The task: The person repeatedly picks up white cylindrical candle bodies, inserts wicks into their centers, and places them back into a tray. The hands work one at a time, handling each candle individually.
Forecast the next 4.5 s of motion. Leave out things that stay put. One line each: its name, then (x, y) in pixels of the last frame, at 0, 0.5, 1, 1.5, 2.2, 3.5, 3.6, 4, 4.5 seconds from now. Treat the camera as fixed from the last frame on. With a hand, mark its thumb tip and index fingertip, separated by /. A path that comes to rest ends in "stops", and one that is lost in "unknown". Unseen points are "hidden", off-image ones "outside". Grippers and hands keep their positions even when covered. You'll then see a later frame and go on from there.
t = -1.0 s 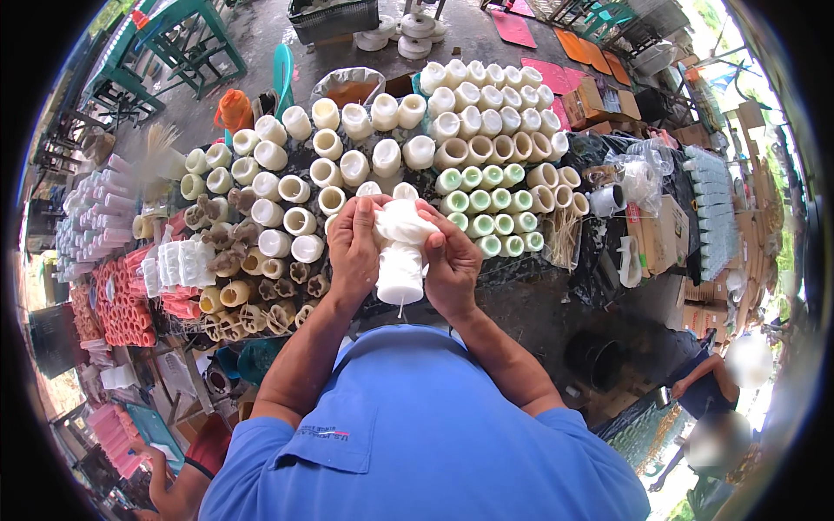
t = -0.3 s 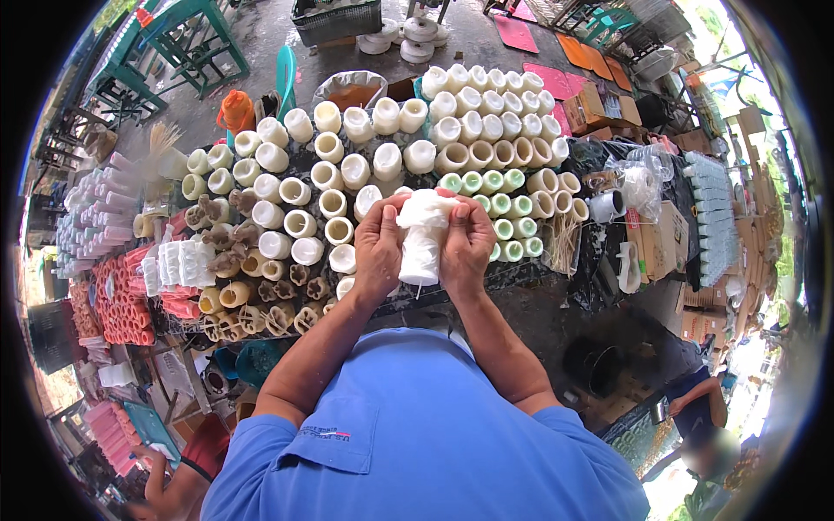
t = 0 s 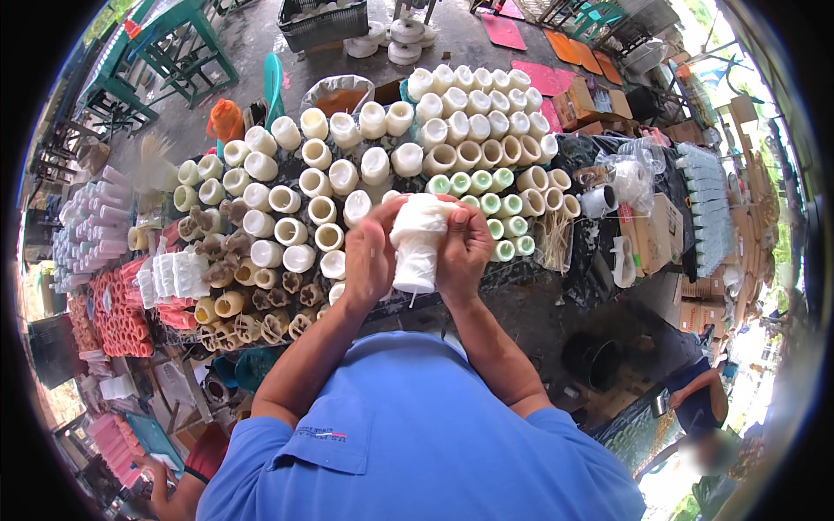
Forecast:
white carved candle: (416, 262) (394, 276) (421, 256) (464, 273) (473, 205) (478, 215) stops
white flexible candle mold: (422, 218) (410, 221) (395, 214) (318, 174) (390, 264) (406, 311) (402, 303) (400, 276) (403, 255)
left hand: (382, 219)/(404, 206) (374, 196)/(397, 208) (380, 195)/(379, 205) (300, 141)/(304, 153) (362, 240)/(379, 252) (410, 322)/(423, 285) (406, 310)/(415, 276) (397, 269)/(398, 251) (403, 289)/(421, 262)
right hand: (456, 209)/(436, 204) (446, 204)/(424, 209) (449, 215)/(401, 218) (459, 291)/(453, 247) (461, 218)/(487, 194) (412, 312)/(406, 291) (405, 310)/(402, 281) (403, 287)/(395, 257) (402, 251)/(416, 246)

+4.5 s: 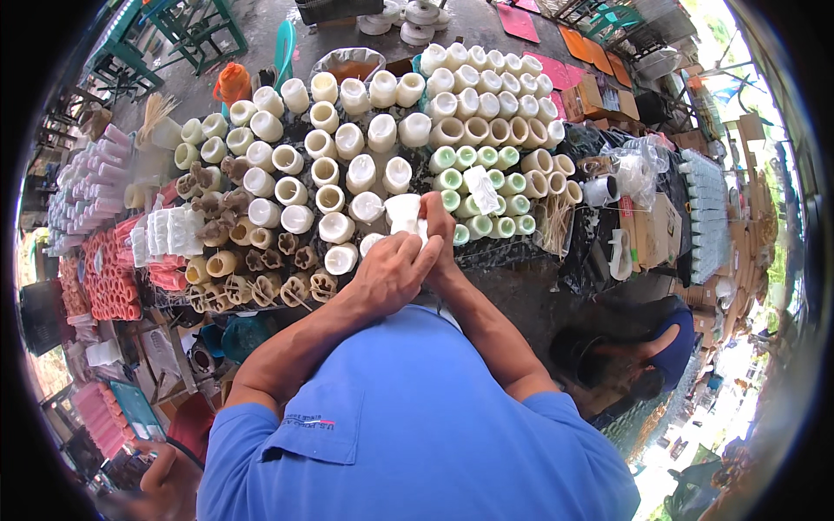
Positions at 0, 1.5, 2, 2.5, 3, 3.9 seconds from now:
white flexible candle mold: (405, 218) (380, 199) (385, 223) (383, 232) (399, 234) (407, 253)
thin wick: hidden hidden hidden (567, 204) (623, 206) hidden
left hand: (403, 252)/(424, 224) (397, 196)/(389, 183) (412, 240)/(387, 204) (411, 251)/(385, 214) (422, 253)/(407, 222) (414, 271)/(412, 240)
right hand: (404, 215)/(419, 210) (516, 199)/(515, 195) (566, 201)/(567, 204) (570, 198)/(572, 201) (606, 184)/(604, 185) (441, 261)/(435, 253)

